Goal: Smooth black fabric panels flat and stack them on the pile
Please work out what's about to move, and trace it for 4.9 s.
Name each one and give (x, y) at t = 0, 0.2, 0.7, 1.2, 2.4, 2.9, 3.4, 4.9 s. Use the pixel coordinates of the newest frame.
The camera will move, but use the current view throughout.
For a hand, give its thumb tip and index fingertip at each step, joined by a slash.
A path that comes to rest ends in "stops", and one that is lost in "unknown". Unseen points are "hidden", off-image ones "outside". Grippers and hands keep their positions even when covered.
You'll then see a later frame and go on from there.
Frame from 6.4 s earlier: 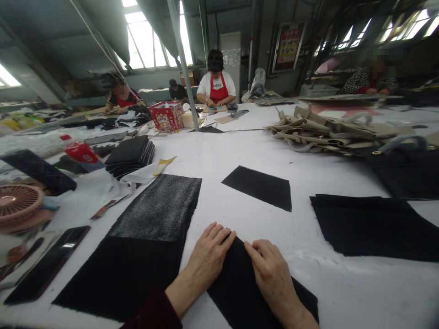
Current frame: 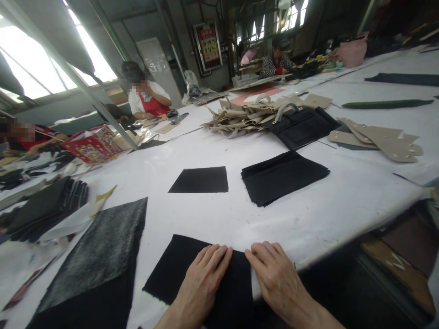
black fabric panel: (204, 283) (203, 285) (213, 278) (263, 229) (255, 184) stops
black fabric panel: (202, 180) (202, 180) (202, 180) (202, 180) (202, 180) (200, 180) (206, 207) (191, 286)
left hand: (216, 272)/(233, 252) (217, 272)/(233, 253) (197, 254)/(199, 255) (237, 224)/(238, 228) (230, 191)/(226, 186) (122, 284)/(123, 289) unknown
right hand: (256, 263)/(242, 253) (240, 266)/(232, 250) (239, 253)/(230, 245) (286, 215)/(277, 215) unknown

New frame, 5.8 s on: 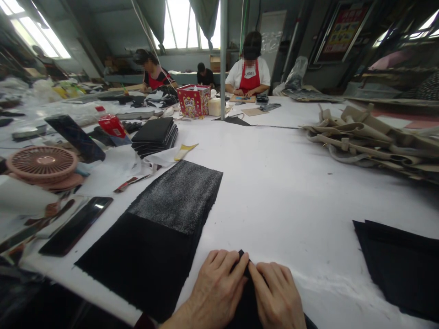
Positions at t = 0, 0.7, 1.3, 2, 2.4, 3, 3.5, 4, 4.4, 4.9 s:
black fabric panel: (248, 309) (249, 313) outside outside outside outside outside outside outside outside
left hand: (242, 277)/(251, 257) (241, 275)/(248, 255) (241, 275)/(253, 258) (243, 279)/(259, 259) (247, 284)/(268, 268) (257, 295)/(281, 285) (265, 305)/(289, 296) (263, 309)/(294, 300) (263, 308)/(294, 299) (275, 313)/(295, 302)
right hand: (260, 278)/(249, 266) (259, 278)/(248, 267) (269, 281)/(259, 268) (279, 289)/(263, 273) (285, 300)/(271, 282) (301, 319)/(285, 300) outside/(300, 316) outside/(314, 312) outside outside/(303, 319)

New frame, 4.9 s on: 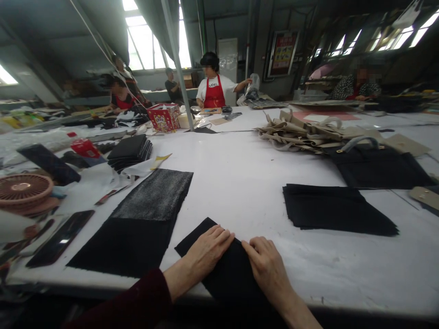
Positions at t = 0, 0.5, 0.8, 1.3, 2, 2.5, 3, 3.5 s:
black fabric panel: (230, 272) (231, 272) (232, 271) (221, 255) (228, 264) (231, 266) (229, 264) (229, 260)
left hand: (225, 247)/(237, 237) (231, 251)/(242, 239) (232, 253)/(246, 242) (239, 260)/(247, 244) (234, 251)/(247, 241) (237, 256)/(253, 245) (235, 258)/(258, 249) (232, 257)/(260, 251)
right hand: (251, 250)/(241, 244) (256, 256)/(246, 248) (262, 260)/(249, 251) unknown

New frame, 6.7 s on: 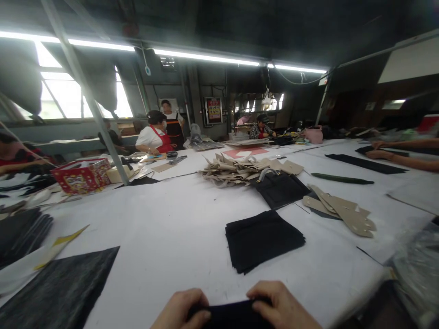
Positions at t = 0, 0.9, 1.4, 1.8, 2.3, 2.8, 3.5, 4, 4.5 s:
black fabric panel: (232, 317) (267, 246) (261, 242) (269, 235) stops
left hand: (204, 316)/(207, 318) (239, 230)/(240, 221) (233, 239)/(230, 226) outside outside outside outside unknown
right hand: (258, 304)/(247, 299) (254, 221)/(250, 211) (257, 222)/(246, 216) unknown

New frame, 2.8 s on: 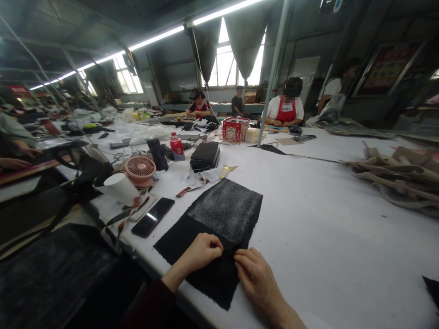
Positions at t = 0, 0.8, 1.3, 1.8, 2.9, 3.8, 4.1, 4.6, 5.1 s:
black fabric panel: (198, 256) (200, 257) hidden hidden (286, 315) (288, 315) (288, 315) (287, 316) (292, 328)
left hand: (217, 252)/(224, 255) (216, 247)/(217, 248) unknown
right hand: (242, 263)/(233, 262) (235, 258)/(233, 265) (233, 263)/(233, 263) (296, 268)/(275, 282) (307, 276)/(297, 266) (305, 277)/(294, 263) (305, 277)/(294, 264) (305, 277)/(294, 266) (310, 279)/(298, 267)

